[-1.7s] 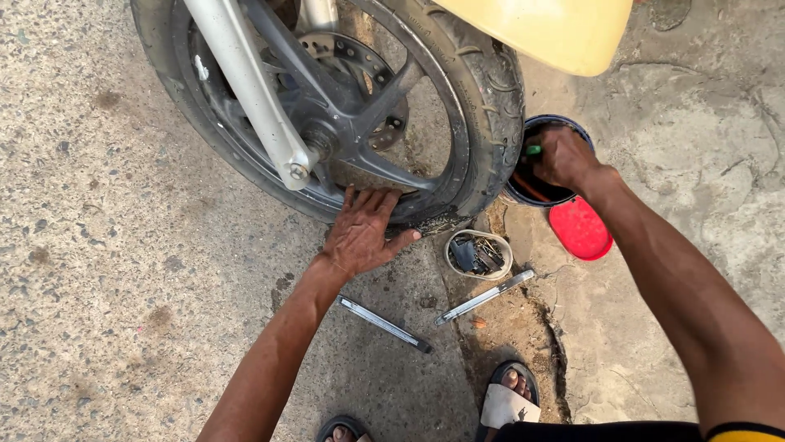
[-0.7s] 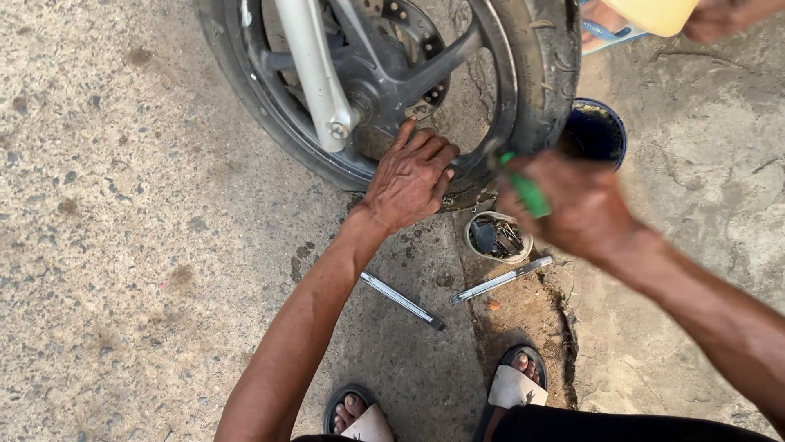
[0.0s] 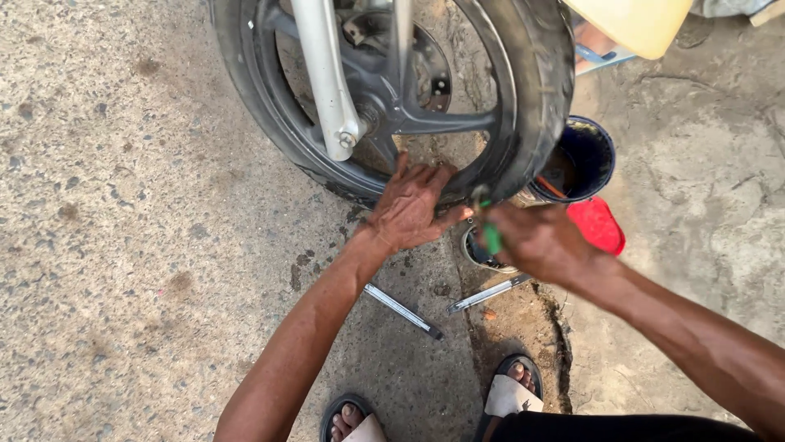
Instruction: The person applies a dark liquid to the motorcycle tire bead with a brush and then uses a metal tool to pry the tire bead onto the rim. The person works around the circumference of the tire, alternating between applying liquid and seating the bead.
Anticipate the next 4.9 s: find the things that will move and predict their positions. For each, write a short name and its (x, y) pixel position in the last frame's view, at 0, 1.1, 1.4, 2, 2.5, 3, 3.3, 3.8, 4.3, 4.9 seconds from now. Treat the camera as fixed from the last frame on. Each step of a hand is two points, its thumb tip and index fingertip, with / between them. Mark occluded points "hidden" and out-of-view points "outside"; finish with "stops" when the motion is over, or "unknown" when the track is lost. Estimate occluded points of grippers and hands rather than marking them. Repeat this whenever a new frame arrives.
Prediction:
green-handled brush: (487, 226) (565, 161) (507, 247) (511, 205) (656, 157) (550, 158) (566, 239) (495, 227) (499, 223) (554, 156)
motorcycle front wheel with tire: (390, 83) (377, 93) (386, 95) (392, 87) (391, 91) (383, 83) (383, 91) (390, 90) (390, 83) (378, 81)
left hand: (469, 212)/(453, 167) (449, 220)/(431, 175) (449, 226)/(429, 178) (446, 214)/(422, 176) (413, 199)/(388, 172) (474, 203)/(457, 155) (455, 207)/(447, 169) (452, 202)/(444, 171) (449, 209)/(430, 174) (470, 209)/(447, 177)
right hand: (488, 214)/(477, 209) (557, 164)/(551, 153) (507, 246)/(502, 231) (504, 190)/(492, 187) (591, 165)/(597, 165) (547, 171)/(553, 163) (550, 239)/(549, 234) (495, 223)/(493, 222) (487, 210)/(486, 198) (551, 161)/(551, 156)

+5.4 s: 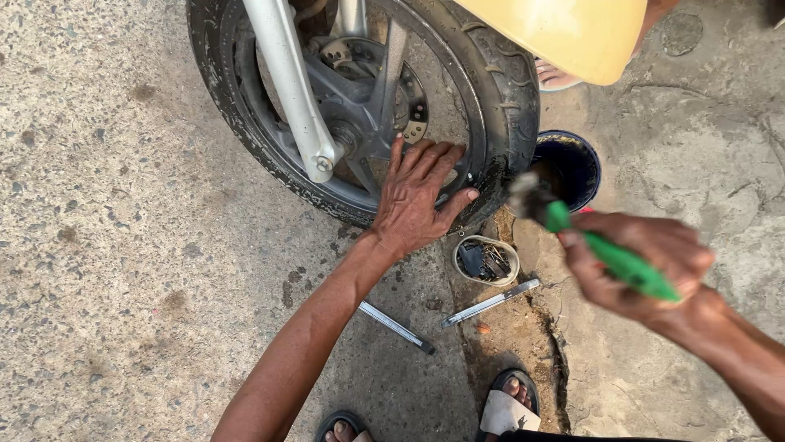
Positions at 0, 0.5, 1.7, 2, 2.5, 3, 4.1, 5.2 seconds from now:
green-handled brush: (595, 243) (491, 224) (519, 153) (536, 179) (577, 163) (564, 168) (610, 279) hidden
dark blue bucket: (559, 173) (559, 173) (559, 173) (559, 173) (559, 173) (559, 173) (591, 311) (547, 347)
motorcycle front wheel with tire: (364, 107) (368, 103) (366, 101) (366, 99) (359, 102) (360, 101) (369, 118) (371, 122)
left hand: (473, 193)/(460, 147) (459, 210)/(451, 166) (439, 233)/(419, 187) (446, 234)/(428, 184) (436, 230)/(418, 189) (430, 232)/(412, 190) (421, 234)/(411, 186) (342, 318)/(347, 307)
right hand: (570, 233)/(579, 226) (491, 203)/(498, 203) (519, 165)/(521, 175) (522, 189)/(524, 190) (574, 170)/(583, 153) (572, 177)/(578, 166) (622, 282)/(609, 280) (546, 333)/(546, 321)

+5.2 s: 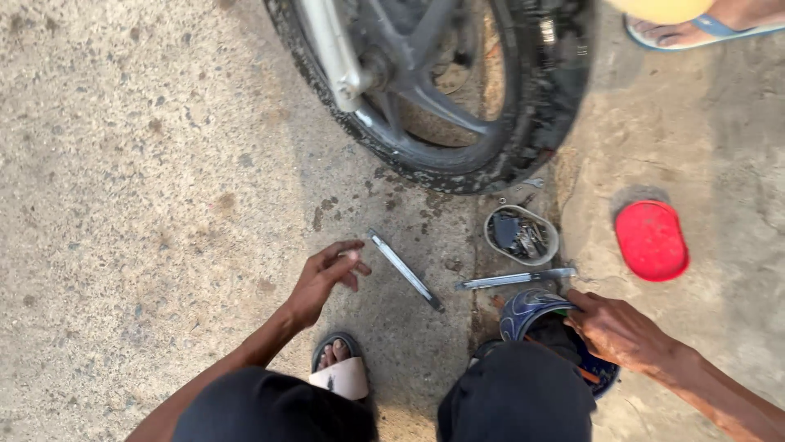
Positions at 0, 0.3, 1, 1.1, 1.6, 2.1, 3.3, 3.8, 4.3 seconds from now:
green-handled brush: hidden hidden (650, 382) (637, 388) (576, 370) (567, 364) (550, 384) stops
dark blue bucket: (554, 336) (565, 331) (597, 368) (593, 377) (549, 373) stops
metal tire lever: (406, 271) (406, 271) (406, 271) (406, 271) (406, 271) (406, 271) (406, 271) (419, 261) (499, 225)
motorcycle front wheel with tire: (423, 59) (423, 59) (423, 59) (423, 59) (423, 59) (414, 44) (399, 47) (404, 15) (398, 11)
left hand: (356, 250)/(367, 242) (358, 239)/(367, 230) (360, 206)/(364, 178) (342, 206)/(346, 178) (339, 194)/(341, 171) (422, 189)/(432, 146) (512, 110)/(529, 82) (472, 165)/(486, 132) (511, 155)/(511, 84)
right hand: (569, 324)/(573, 313) (577, 330)/(579, 320) (658, 396)/(667, 389) (647, 400)/(659, 397) (587, 376)/(596, 371) (573, 378)/(575, 387) (454, 324)/(487, 333) (423, 277)/(422, 279) (497, 262)/(511, 244)

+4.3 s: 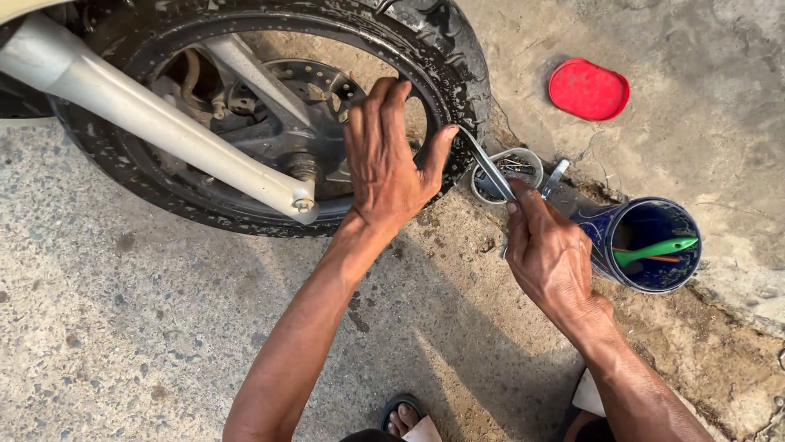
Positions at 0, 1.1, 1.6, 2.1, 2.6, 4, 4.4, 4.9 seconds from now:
metal tire lever: (500, 182) (534, 102) (513, 147) (530, 88) (488, 171) (505, 123) (552, 144) (534, 149)
left hand: (451, 130)/(402, 86) (452, 80)/(420, 74) (465, 97)/(421, 86) (455, 81)/(421, 76) (464, 90)/(426, 78) (467, 108)/(429, 96) (468, 143)/(426, 134) (469, 133)/(437, 99)
right hand: (520, 209)/(514, 187) (559, 115)/(536, 100) (539, 167)/(526, 140) (542, 98)/(530, 90) (496, 178)/(498, 159) (524, 132)/(519, 91) (559, 160)/(564, 138) (539, 155)/(539, 135)

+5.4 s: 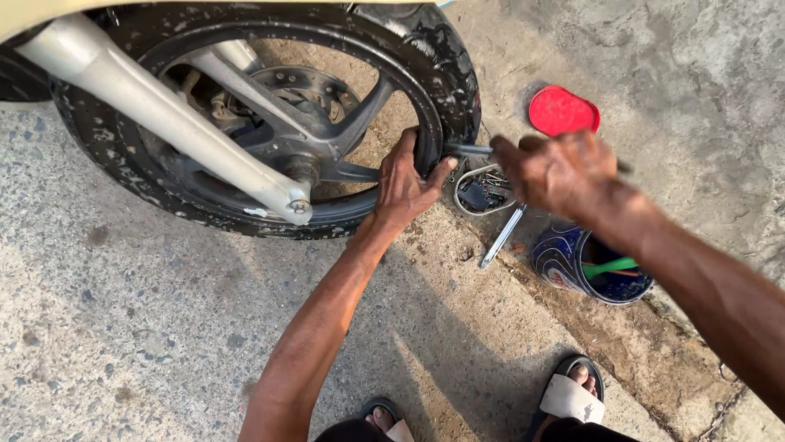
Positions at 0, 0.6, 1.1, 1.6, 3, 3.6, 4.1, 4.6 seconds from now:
metal tire lever: (515, 153) (481, 279) stops
motorcycle front wheel with tire: (270, 120) (273, 117) (276, 115) (279, 119) (288, 128) (295, 125) stops
left hand: (452, 162)/(430, 140) (426, 189)/(405, 162) (443, 121)/(419, 125) (442, 173)/(410, 168) (450, 149)/(441, 129) (421, 102)/(401, 83) (447, 154)/(428, 135) (420, 118)/(431, 89)
right hand: (522, 173)/(532, 155) (491, 191)/(484, 194) (488, 77)/(465, 108) (467, 77)/(463, 86) (438, 160)/(464, 120) (435, 127)/(464, 68) (441, 169)/(472, 110) (429, 121)/(462, 71)

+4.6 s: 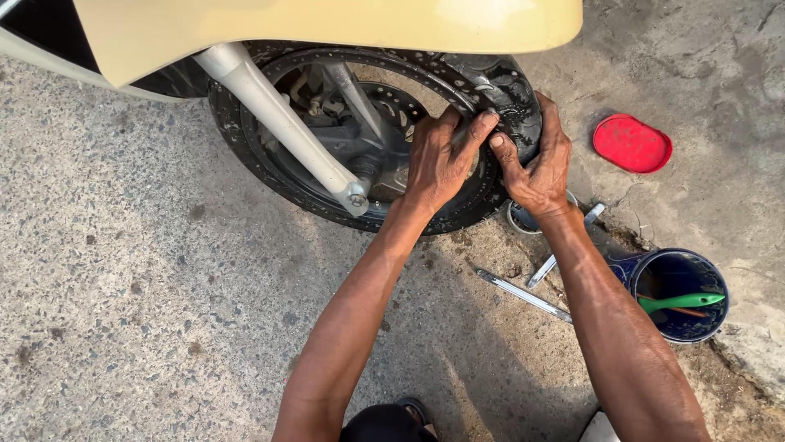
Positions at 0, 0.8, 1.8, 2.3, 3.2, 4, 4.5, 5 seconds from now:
metal tire lever: (526, 296) (526, 296) (526, 296) (519, 304) (727, 330) (703, 322) (496, 294) (449, 312)
motorcycle front wheel with tire: (373, 133) (377, 145) (341, 186) (323, 183) (323, 178) (310, 180) (319, 187) (312, 193)
left hand: (481, 133)/(494, 108) (427, 125)/(392, 106) (331, 265)/(277, 223) (317, 272)/(226, 267) (305, 283)/(221, 269) (337, 288)/(246, 284) (338, 295)/(266, 280) (318, 297)/(271, 287)
right hand: (488, 136)/(525, 93) (474, 139)/(508, 94) (493, 280)/(502, 267) (521, 307)/(528, 296) (754, 354)/(737, 336) (733, 342)/(717, 333) (505, 312)/(491, 292) (458, 327)/(446, 308)

